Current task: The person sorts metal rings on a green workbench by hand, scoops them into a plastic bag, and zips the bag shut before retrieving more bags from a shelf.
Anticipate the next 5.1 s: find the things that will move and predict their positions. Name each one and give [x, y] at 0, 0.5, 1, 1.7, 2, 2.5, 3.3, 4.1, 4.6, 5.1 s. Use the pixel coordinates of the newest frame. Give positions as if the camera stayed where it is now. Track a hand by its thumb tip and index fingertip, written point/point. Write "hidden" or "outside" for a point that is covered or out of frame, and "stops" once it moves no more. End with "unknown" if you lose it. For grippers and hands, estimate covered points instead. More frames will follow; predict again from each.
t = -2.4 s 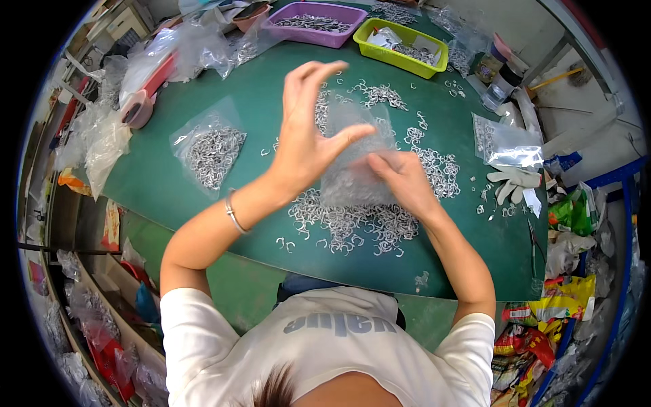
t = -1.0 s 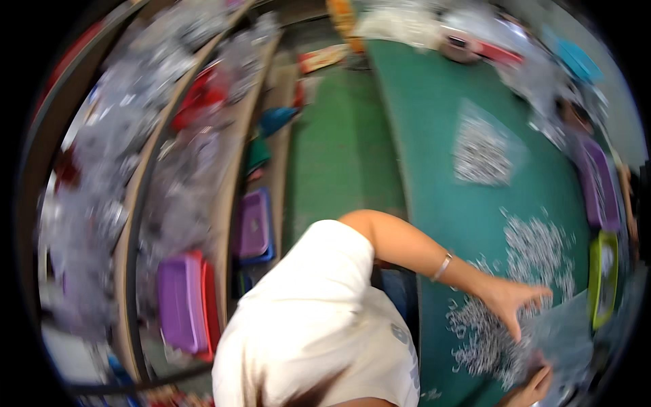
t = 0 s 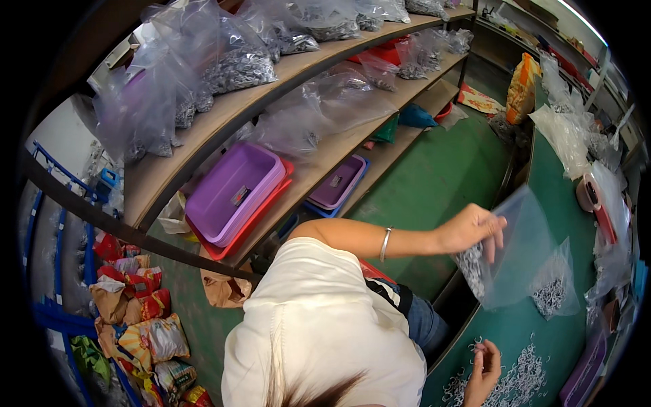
clear plastic bag of metal rings: [500, 254] [295, 67] [115, 126] [109, 128] [114, 115] [132, 132] [129, 122] hidden hidden hidden
pile of silver metal rings: [514, 379] [514, 379] [514, 379] [514, 379] [514, 379] [514, 379] [514, 379] [514, 379] outside outside
left hand: [504, 221]/[496, 247] [245, 27]/[270, 52] [108, 95]/[118, 100] [97, 91]/[102, 100] [96, 113]/[106, 113] [104, 96]/[112, 99] [137, 126]/[139, 134] [486, 317]/[504, 315] [436, 386]/[472, 399] [463, 383]/[469, 397]
right hand: [483, 353]/[490, 343] [452, 348]/[453, 340] [458, 336]/[460, 326] [453, 341]/[456, 329] [452, 341]/[456, 329] [446, 332]/[449, 321] [437, 325]/[441, 313] [441, 379]/[452, 372] [429, 397]/outside outside

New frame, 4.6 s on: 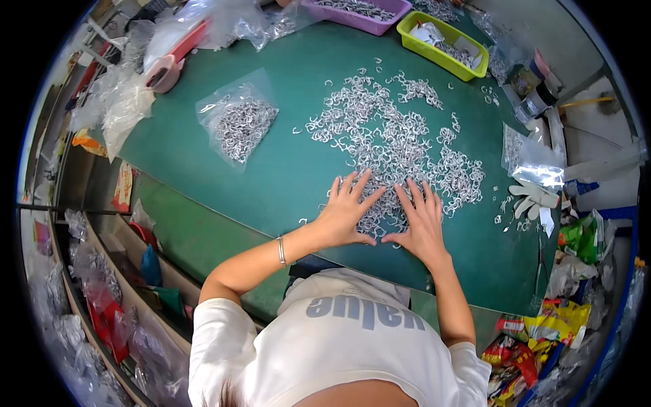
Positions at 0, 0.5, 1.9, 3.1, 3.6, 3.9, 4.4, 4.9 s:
clear plastic bag of metal rings: [240, 122] [240, 122] [240, 122] [240, 122] [235, 122] [240, 117] [238, 106] [248, 130]
pile of silver metal rings: [389, 173] [396, 179] [386, 184] [332, 133] stops
left hand: [374, 237]/[384, 186] [366, 201]/[382, 188] [377, 205]/[384, 165] [219, 144]/[215, 137] [218, 142]/[212, 133] [198, 118]/[195, 109] [193, 118]/[192, 104] [231, 195]/[231, 173]
right hand: [389, 237]/[401, 186] [409, 208]/[419, 193] [417, 186]/[402, 166] [241, 101]/[232, 103] [258, 120]/[252, 104] [281, 107]/[276, 108] [299, 94]/[286, 92] [299, 161]/[295, 147]

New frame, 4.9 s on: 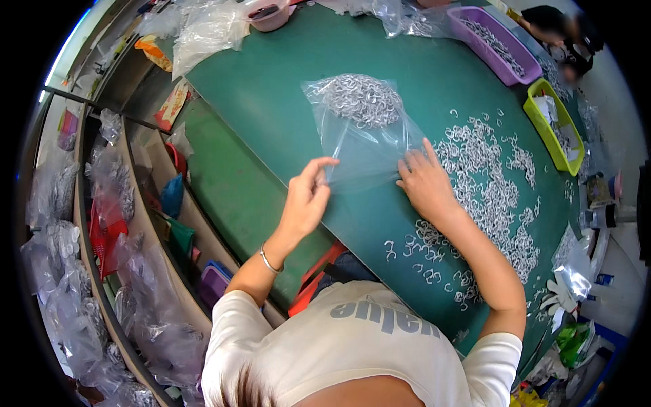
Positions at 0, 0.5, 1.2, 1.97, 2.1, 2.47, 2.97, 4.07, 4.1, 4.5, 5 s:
pile of silver metal rings: [480, 198] [478, 223] [464, 274] [477, 255] [484, 247] [455, 234] [388, 196] [382, 233] [382, 232] [397, 211] [485, 203]
left hand: [323, 186]/[333, 162] [404, 262]/[419, 225] [419, 296]/[462, 250] [467, 253]/[483, 241] [478, 246]/[488, 235] [442, 215]/[449, 204] [370, 185]/[381, 173] [378, 224]/[387, 213] [377, 224]/[388, 214] [392, 199]/[402, 187] [364, 124]/[348, 108]
right hand: [401, 179]/[403, 163] [478, 233]/[487, 216] [435, 302]/[479, 266] [482, 255]/[489, 241] [497, 242]/[493, 234] [472, 219]/[463, 210] [405, 171]/[394, 165] [391, 180]/[388, 169] [389, 178]/[388, 164] [395, 147]/[403, 121] [389, 156]/[401, 130]

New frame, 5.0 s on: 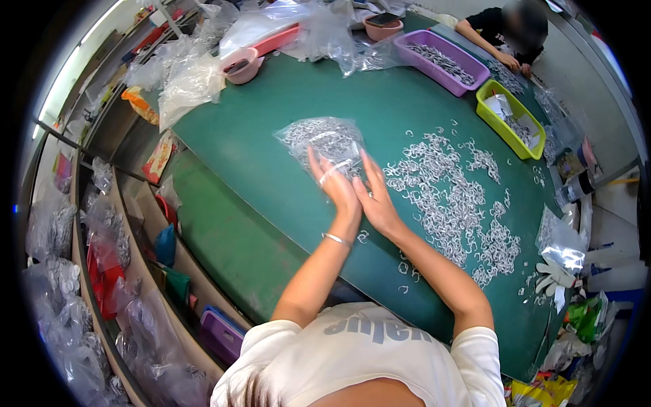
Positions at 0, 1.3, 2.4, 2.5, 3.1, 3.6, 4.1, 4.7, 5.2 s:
clear plastic bag of metal rings: [323, 146] [326, 159] stops
pile of silver metal rings: [448, 203] [450, 224] [443, 257] [443, 255] [446, 251] [450, 249] [456, 229] [408, 232] [364, 201]
left hand: [328, 157]/[313, 146] [435, 211]/[437, 190] [420, 280]/[448, 248] [424, 277]/[450, 246] [426, 269]/[452, 246] [434, 255]/[454, 239] [445, 207]/[451, 200] [380, 220]/[385, 208] [331, 188]/[318, 175]
right hand: [352, 180]/[360, 156] [457, 239]/[467, 211] [435, 287]/[455, 246] [436, 284]/[452, 248] [442, 278]/[455, 246] [451, 259]/[459, 241] [483, 224]/[476, 224] [441, 213]/[431, 215] [379, 182]/[369, 188]

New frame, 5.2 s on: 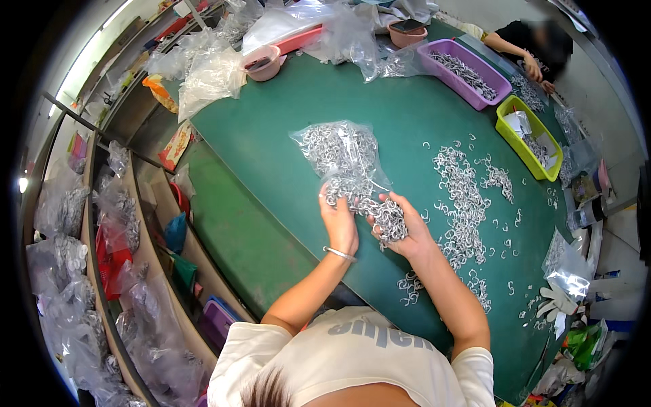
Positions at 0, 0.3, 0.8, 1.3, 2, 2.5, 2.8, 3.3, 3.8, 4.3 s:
pile of silver metal rings: [374, 210] [386, 204] [394, 198] [402, 206] [441, 226] stops
left hand: [343, 194]/[331, 179] [363, 189]/[349, 168] [380, 197]/[363, 167] [379, 184]/[378, 165] [377, 180]/[372, 176] [370, 198]/[365, 171] [273, 245]/[267, 235] [305, 303]/[302, 301] [331, 300]/[329, 298] [344, 296]/[349, 297]
right hand: [391, 192]/[381, 197] [401, 183]/[391, 182] [411, 181]/[400, 181] [418, 181]/[409, 180] [344, 160]/[350, 139] [381, 193]/[372, 180] [372, 237]/[363, 231] [293, 250]/[279, 242] [284, 230]/[278, 213] [297, 215]/[293, 203]

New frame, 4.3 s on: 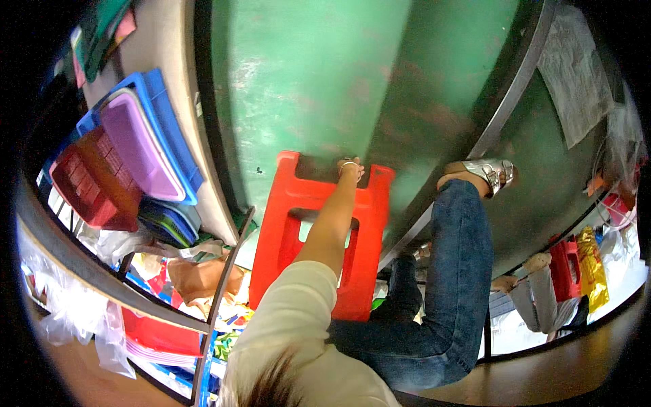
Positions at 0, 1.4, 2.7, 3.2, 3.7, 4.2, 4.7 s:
left hand: [350, 158]/[351, 161] outside unknown
right hand: outside/[495, 397] outside outside unknown

